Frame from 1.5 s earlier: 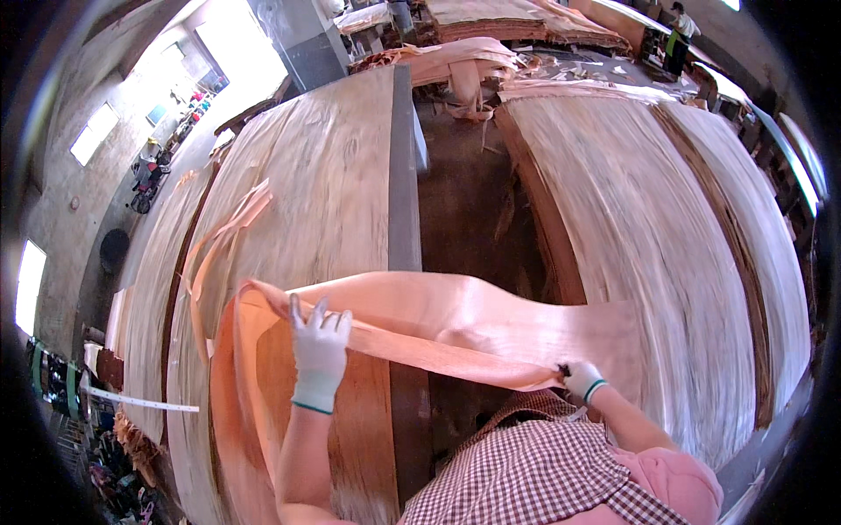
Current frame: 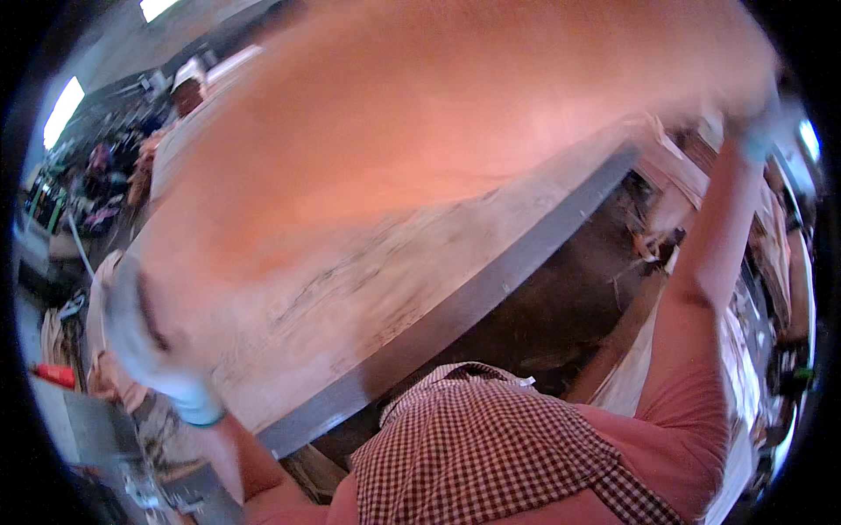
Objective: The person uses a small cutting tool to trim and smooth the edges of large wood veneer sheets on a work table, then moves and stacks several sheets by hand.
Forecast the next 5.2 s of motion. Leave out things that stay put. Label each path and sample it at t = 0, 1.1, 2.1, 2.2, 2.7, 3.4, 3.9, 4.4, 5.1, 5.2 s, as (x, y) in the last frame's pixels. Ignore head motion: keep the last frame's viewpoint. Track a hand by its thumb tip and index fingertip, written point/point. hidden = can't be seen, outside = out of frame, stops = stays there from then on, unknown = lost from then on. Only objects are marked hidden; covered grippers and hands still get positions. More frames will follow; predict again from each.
large pink wood veneer sheet: (434, 118) (356, 261) (254, 317) (257, 316) (188, 294) (224, 334) (239, 340) (229, 358) (228, 371) (227, 371)
small black utility knife: hidden (571, 222) (453, 313) (451, 302) (371, 192) (412, 315) (479, 288) (426, 333) (435, 339) (434, 340)
left hand: (154, 286)/(146, 256) (288, 381)/(293, 385) (190, 408)/(196, 407) (180, 413)/(191, 405) (103, 350)/(106, 350) (198, 439)/(196, 444) (201, 442)/(201, 447) (205, 444)/(204, 447) (201, 464)/(202, 465) (201, 460)/(200, 464)

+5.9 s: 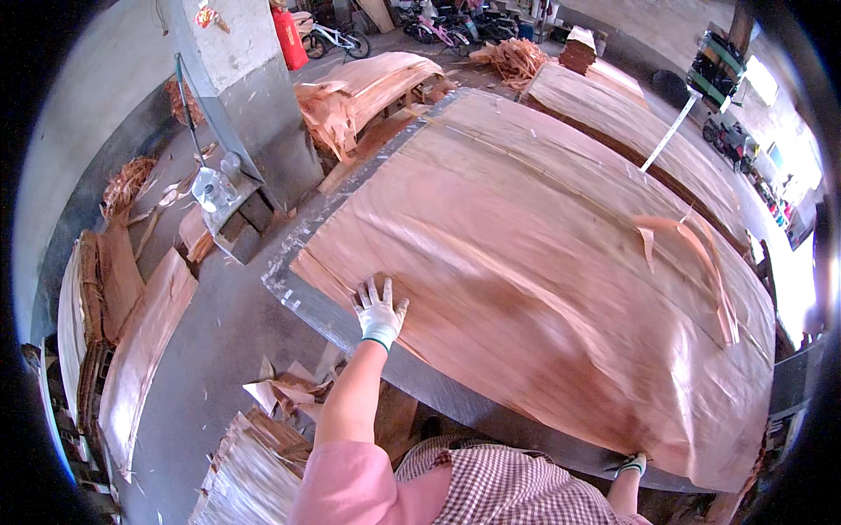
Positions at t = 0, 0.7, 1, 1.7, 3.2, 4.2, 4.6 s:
large pink wood veneer sheet: (519, 308) (555, 366) (570, 378) (624, 395) (589, 379) (513, 316) (513, 316)
small black utility knife: (615, 467) (608, 467) (623, 481) (683, 485) (714, 472) (499, 196) (403, 156)
right hand: (643, 446)/(637, 448) (627, 455)/(623, 457) (626, 470)/(623, 474) (693, 480)/(687, 481) (708, 452)/(709, 453) (500, 202)/(503, 202) (411, 161)/(416, 163)

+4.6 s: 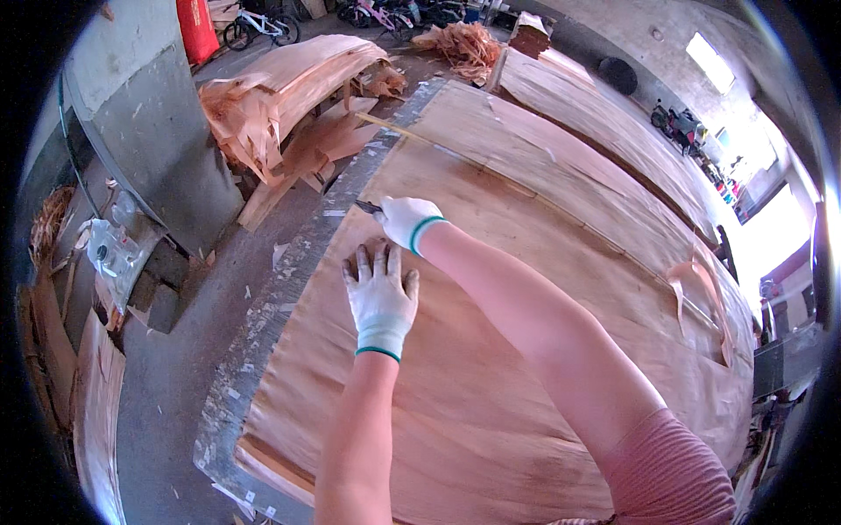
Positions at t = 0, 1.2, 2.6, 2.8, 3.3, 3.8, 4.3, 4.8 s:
large pink wood veneer sheet: (499, 367) (499, 367) (499, 367) (697, 442) (723, 431) (718, 440) (731, 434) (733, 438)
small black utility knife: (369, 207) (645, 360) (685, 490) (677, 500) (718, 456) (703, 460) (703, 473) (720, 460)
left hand: (412, 272)/(393, 246) (617, 403)/(622, 377) (649, 466)/(654, 453) (649, 467)/(655, 454) (644, 465)/(650, 449) (648, 466)/(654, 451) (685, 484)/(690, 474) (703, 468)/(703, 465)
right hand: (385, 217)/(393, 216) (651, 380)/(645, 372) (684, 493)/(691, 482) (681, 497)/(685, 489) (714, 469)/(712, 467) (701, 473)/(698, 472) (705, 478)/(706, 469) (719, 469)/(719, 462)

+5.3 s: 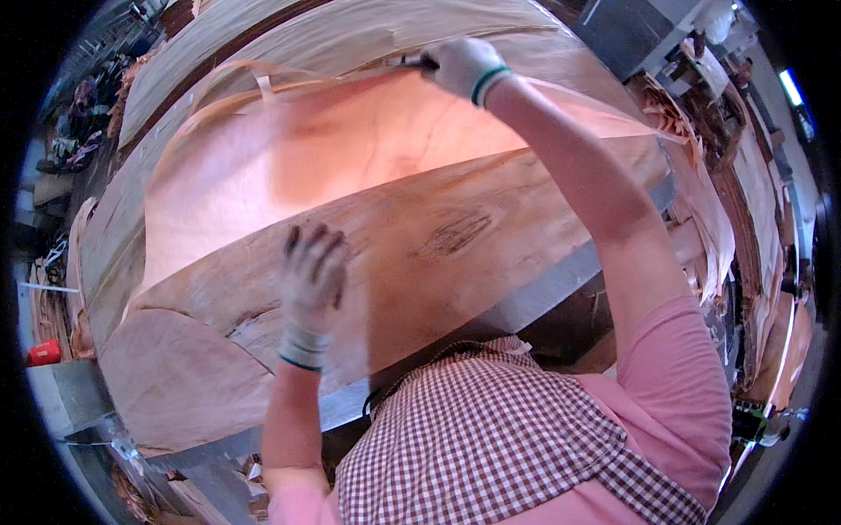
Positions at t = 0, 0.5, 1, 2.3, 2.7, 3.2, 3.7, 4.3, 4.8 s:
large pink wood veneer sheet: (381, 138) (327, 155) (320, 147) (402, 109) stops
small black utility knife: (418, 62) (380, 58) (295, 80) (423, 197) (474, 268) (528, 242) (523, 236) (517, 205) (481, 244)
curled veneer offcut strip: (230, 98) (230, 98) (230, 98) (341, 158) (374, 229) (431, 254) (446, 240) (462, 218) (423, 211)
left hand: (336, 269)/(343, 248) (347, 257)/(335, 221) (332, 227)/(313, 202) (340, 240)/(345, 221) (406, 261)/(403, 254) (394, 342)/(382, 329) (392, 394)/(385, 382) (520, 310)/(488, 276) (501, 294)/(468, 283)
right hand: (425, 70)/(429, 66) (391, 57)/(395, 54) (303, 84)/(307, 82) (441, 197)/(439, 194) (474, 277)/(480, 248) (526, 257)/(522, 248) (517, 254)/(510, 253) (525, 215)/(521, 203) (490, 243)/(483, 237)

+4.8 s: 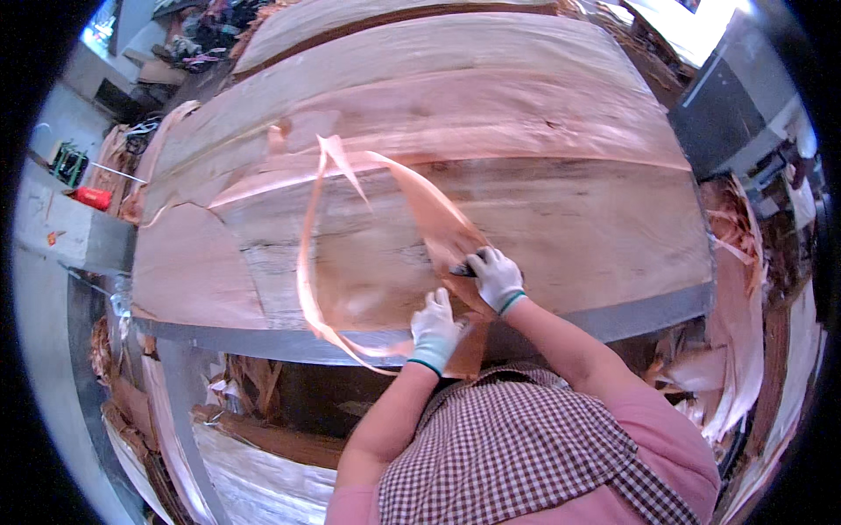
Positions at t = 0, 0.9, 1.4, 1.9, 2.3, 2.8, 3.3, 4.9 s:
small black utility knife: (467, 266) (496, 267) (517, 263) (488, 218) (426, 261) (459, 272) (421, 232) (456, 229)
curled veneer offcut strip: (434, 220) (439, 233) (428, 285) (428, 249) (411, 247) (419, 248) (368, 249) (257, 347)
left hand: (468, 320)/(443, 297) (349, 432)/(342, 430) (375, 316)/(374, 312) (411, 257)/(403, 241) (409, 262)/(385, 241) (426, 253)/(393, 242) (430, 258)/(376, 234) (219, 413)/(214, 406)
right hand: (475, 270)/(471, 261) (495, 276)/(501, 265) (522, 273)/(513, 266) (502, 224)/(501, 223) (439, 270)/(442, 261) (478, 276)/(483, 271) (441, 230)/(441, 224) (472, 236)/(475, 234)

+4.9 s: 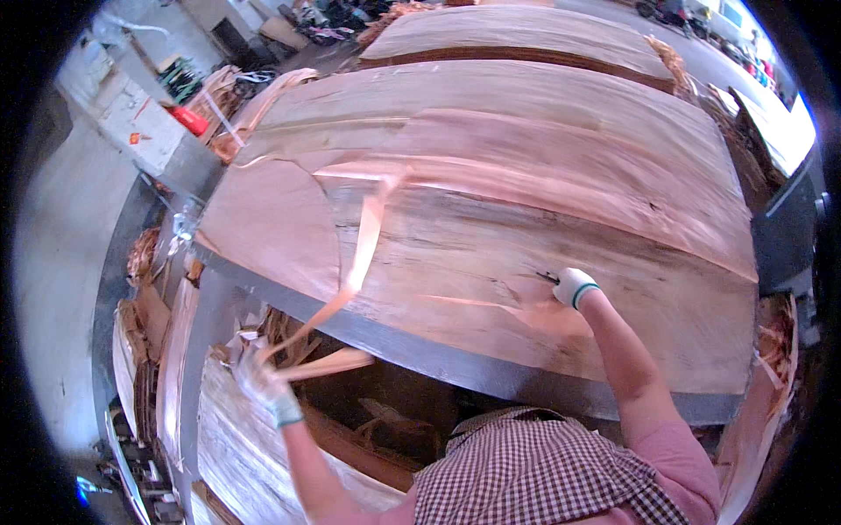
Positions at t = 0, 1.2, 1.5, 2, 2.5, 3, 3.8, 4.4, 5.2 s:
small black utility knife: (548, 277) (557, 276) (556, 276) (560, 284) (357, 167) (263, 96) (307, 274) (430, 425) (471, 394)
curled veneer offcut strip: (322, 315) (499, 377) (500, 384) (341, 369) hidden hidden hidden hidden hidden
white perforated tape strip: (223, 118) (223, 118) (223, 118) (223, 118) (223, 118) (212, 104) (213, 162) (290, 326) (421, 346)
left hand: (261, 359)/(258, 351) (433, 409)/(440, 379) (455, 409)/(456, 404) (288, 418)/(281, 414) (275, 253)/(280, 256) (271, 248)/(279, 243) (209, 124)/(220, 117) (288, 207)/(307, 210) (455, 271)/(467, 276)
right hand: (560, 288)/(563, 287) (559, 293)/(566, 289) (563, 290)/(565, 286) (561, 292)/(567, 291) (344, 171)/(352, 176) (252, 86)/(256, 79) (302, 280)/(305, 286) (419, 419)/(433, 424) (463, 388)/(459, 386)

